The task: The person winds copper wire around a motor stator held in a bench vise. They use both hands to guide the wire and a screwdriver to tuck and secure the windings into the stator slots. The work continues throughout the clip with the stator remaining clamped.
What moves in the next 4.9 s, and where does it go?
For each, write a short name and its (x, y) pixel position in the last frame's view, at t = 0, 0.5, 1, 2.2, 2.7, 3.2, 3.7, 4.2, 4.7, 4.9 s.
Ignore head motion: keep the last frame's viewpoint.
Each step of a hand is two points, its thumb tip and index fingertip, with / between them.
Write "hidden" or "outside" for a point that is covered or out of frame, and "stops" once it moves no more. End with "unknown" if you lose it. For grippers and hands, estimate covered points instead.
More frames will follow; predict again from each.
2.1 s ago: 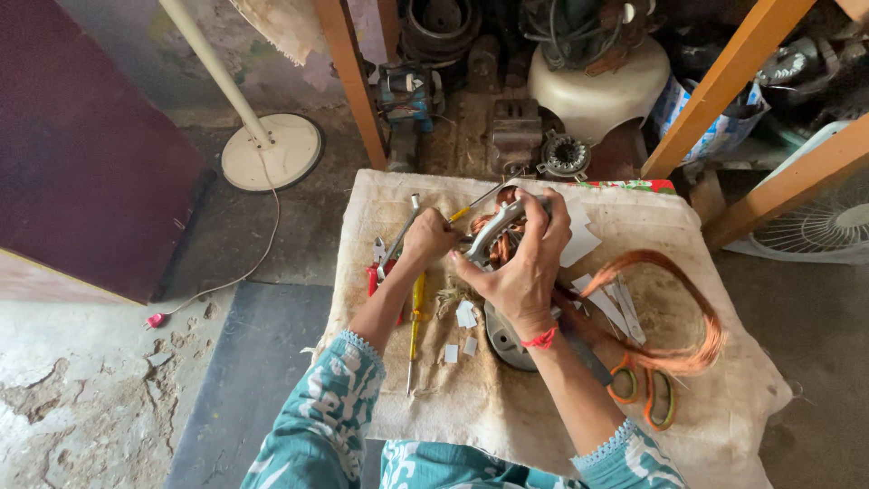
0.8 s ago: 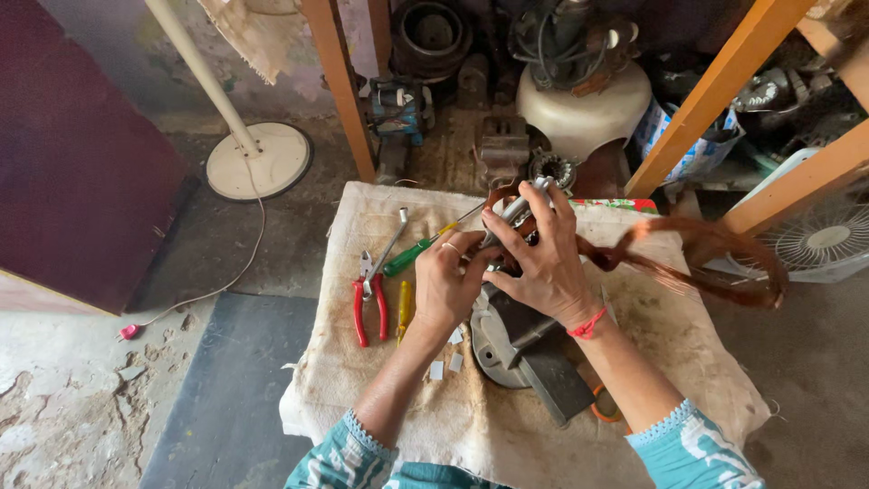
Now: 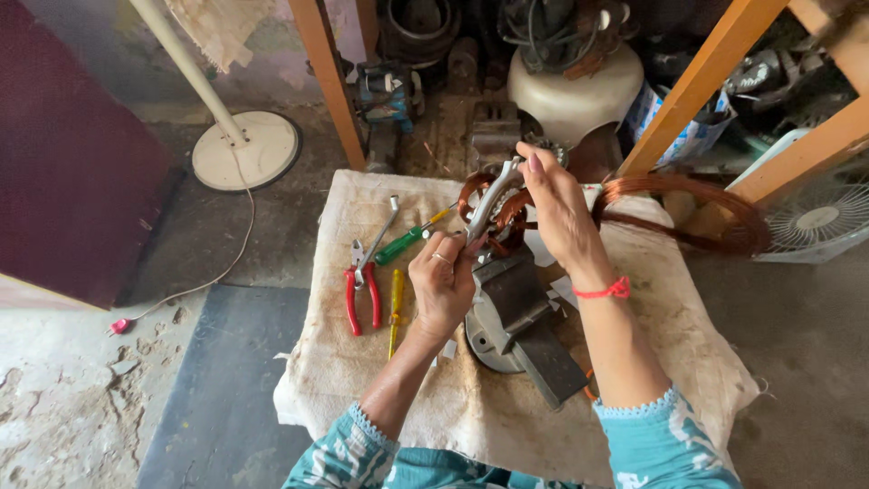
coil of copper wire: (679, 213) (677, 245) (675, 266) (668, 273) (670, 266) (671, 274) (666, 277) stops
left hand: (475, 244)/(468, 244) (469, 247)/(466, 242) (468, 251)/(457, 257) (423, 251)/(434, 236) (439, 228)/(434, 242) (433, 234)/(432, 242) (441, 225)/(432, 230) (446, 223)/(436, 231) (438, 243)/(429, 249) (434, 252)/(429, 256)
right hand: (531, 159)/(520, 148) (509, 183)/(518, 162) (481, 205)/(509, 168) (461, 223)/(504, 175) stops

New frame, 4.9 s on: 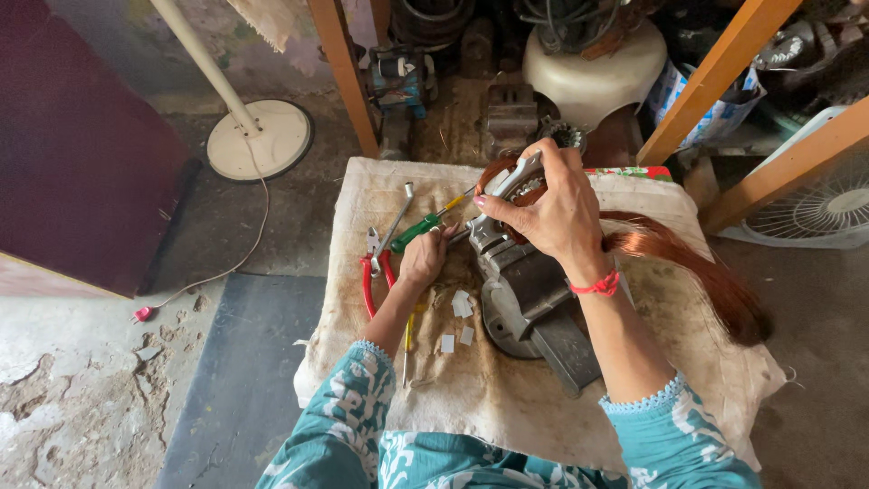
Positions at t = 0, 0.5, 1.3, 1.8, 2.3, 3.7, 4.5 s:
coil of copper wire: (690, 266) (696, 265) (701, 277) (696, 282) (705, 277) (692, 280) (703, 271)
left hand: (448, 235)/(443, 239) (460, 227)/(457, 229) (451, 208)/(460, 220) (420, 182)/(430, 218) (532, 174)/(545, 168) (509, 171)/(532, 170) (502, 213)/(501, 205)

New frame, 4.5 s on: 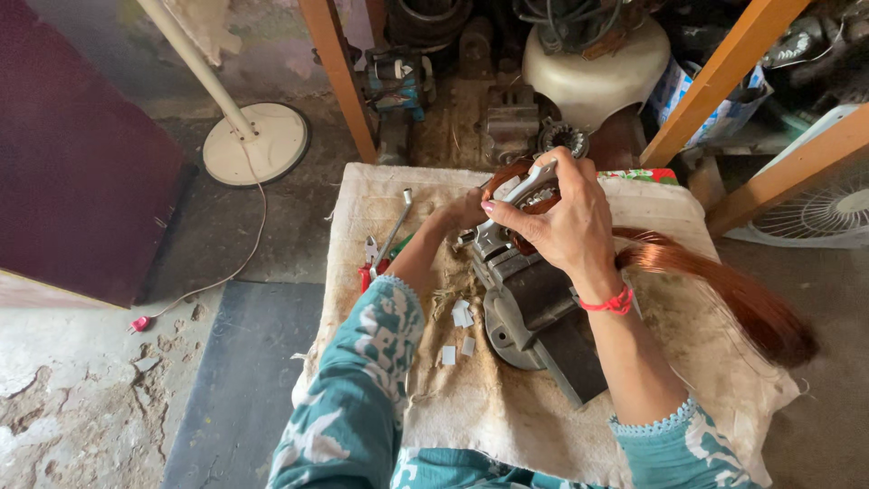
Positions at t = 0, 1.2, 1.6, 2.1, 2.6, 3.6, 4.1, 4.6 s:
silver motor stator with copper windings: (525, 194) (518, 192) (519, 189) (520, 195) (516, 197) (518, 208) (510, 210) (522, 207)
coil of copper wire: (714, 285) (708, 292) (715, 287) (712, 287) (707, 292) (701, 304) stops
left hand: (503, 214)/(502, 206) (498, 188)/(495, 179) (535, 168)/(553, 161) (488, 216)/(476, 223) (452, 243)/(453, 241) (454, 239)/(452, 238) (476, 210)/(466, 210) (452, 234)/(454, 235)
right hand: (487, 211)/(538, 168) (481, 211)/(529, 166) (485, 207)/(534, 166) (483, 211)/(532, 169) (480, 220)/(530, 179) (482, 221)/(533, 182) (474, 222)/(524, 182) (484, 220)/(535, 180)

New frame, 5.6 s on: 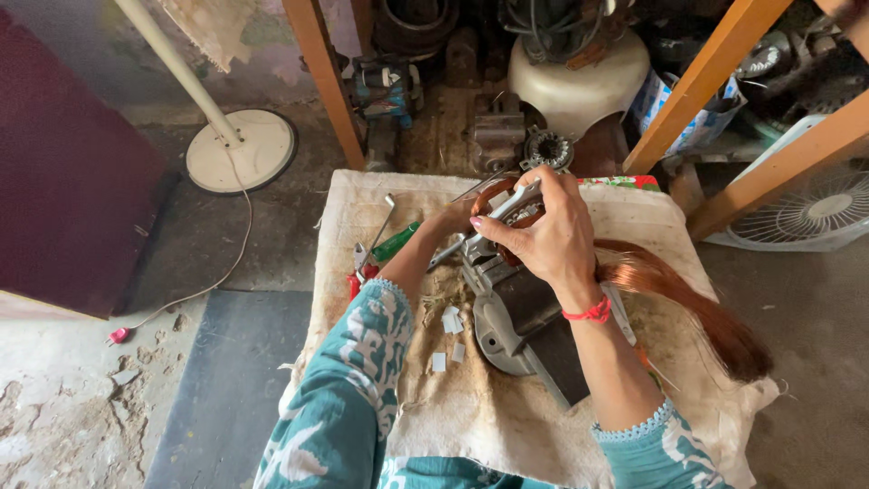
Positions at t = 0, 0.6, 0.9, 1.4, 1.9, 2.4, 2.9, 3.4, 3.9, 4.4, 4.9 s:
coil of copper wire: (686, 299) (678, 293) (680, 298) (685, 291) (689, 292) (688, 289) (671, 303) (680, 292) (666, 303) stops
steel vise handle: (449, 251) (462, 240) (454, 231) (444, 248) (449, 251) (467, 235) (460, 237) (462, 232) (457, 248) (420, 262) (426, 260)
left hand: (495, 227)/(501, 211) (522, 190)/(523, 194) (459, 181)/(461, 208) (433, 217)/(425, 220) (491, 220)/(485, 218) (522, 203)/(528, 187) (513, 191)/(518, 180) (533, 155)/(523, 173) (449, 187)/(458, 191) (381, 246)/(391, 264) (418, 268)/(411, 263)

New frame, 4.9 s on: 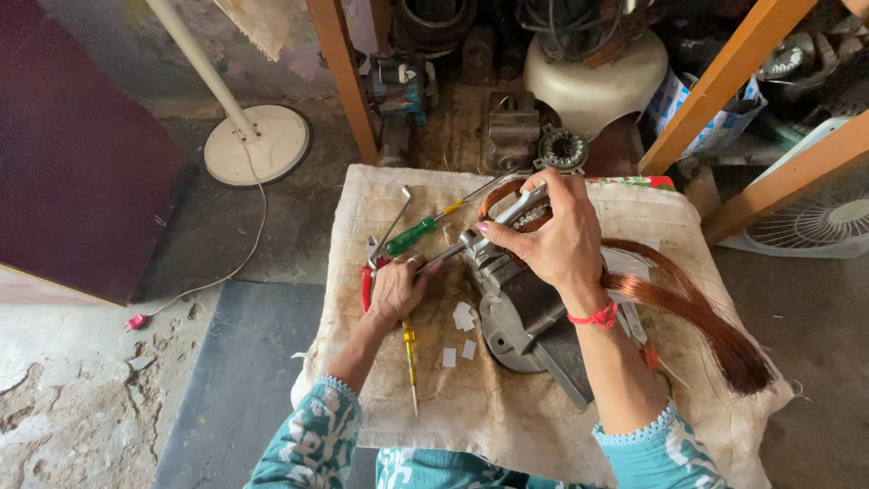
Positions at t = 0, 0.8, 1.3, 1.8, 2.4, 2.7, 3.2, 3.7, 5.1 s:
silver motor stator with copper windings: (519, 213) (516, 211) (517, 212) (519, 210) (519, 211) (554, 227) stops
coil of copper wire: (686, 310) (682, 309) (687, 311) (684, 311) (660, 316) (666, 312) (666, 312) (643, 327) (647, 316)
steel vise handle: (441, 257) (464, 247) (472, 248) (474, 247) (467, 245) (459, 262) stops
left hand: (431, 265)/(424, 261) (469, 214)/(462, 235) (510, 197)/(529, 187) (510, 210)/(517, 202) (488, 183)/(502, 177) (430, 255)/(433, 261) (609, 365)/(581, 287) (614, 319)/(609, 307) (604, 329)/(575, 322)
right hand: (482, 224)/(530, 188) (484, 225)/(529, 190) (484, 226)/(530, 191) (486, 225)/(532, 187) (478, 223)/(550, 172) (452, 444)/(471, 418) (758, 437)/(756, 361) (857, 323)/(826, 302) (688, 341)/(699, 336)

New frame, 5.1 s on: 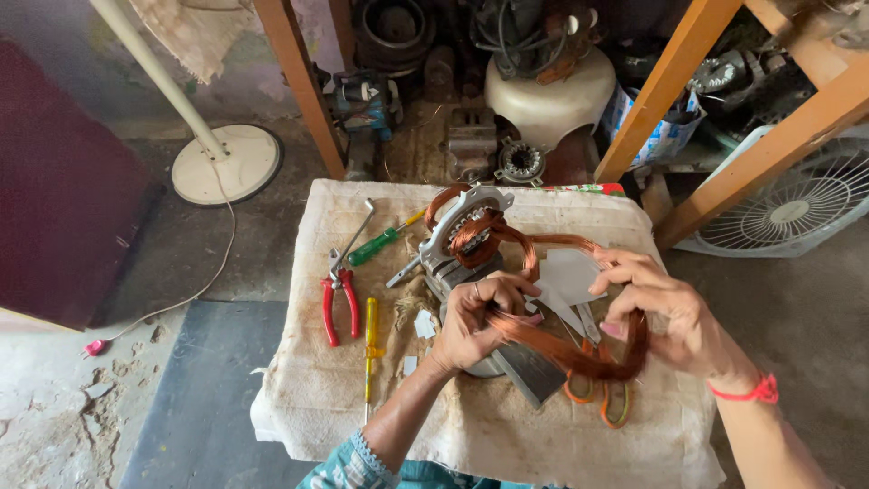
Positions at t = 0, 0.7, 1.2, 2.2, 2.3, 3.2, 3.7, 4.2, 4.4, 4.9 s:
coil of copper wire: (570, 312) (552, 262) (560, 265) (554, 305) (557, 305) (569, 255) (556, 276) (543, 277) (526, 280) (523, 279)
left hand: (531, 326)/(506, 321) (466, 242)/(479, 284) (478, 233)/(489, 272) (496, 338)/(498, 318) (501, 328)/(495, 312) (529, 233)/(521, 224) (522, 240)/(521, 233) (506, 214)/(505, 216) (488, 247)/(523, 212) (417, 176)/(423, 154)
right hand: (606, 334)/(615, 328) (606, 336)/(646, 312) (530, 290)/(496, 250) (497, 290)/(508, 273) (497, 290)/(506, 271) (493, 263)/(493, 249) (487, 262)/(492, 265) (489, 250)/(491, 231) (484, 245)/(492, 243) (488, 245)/(489, 229)

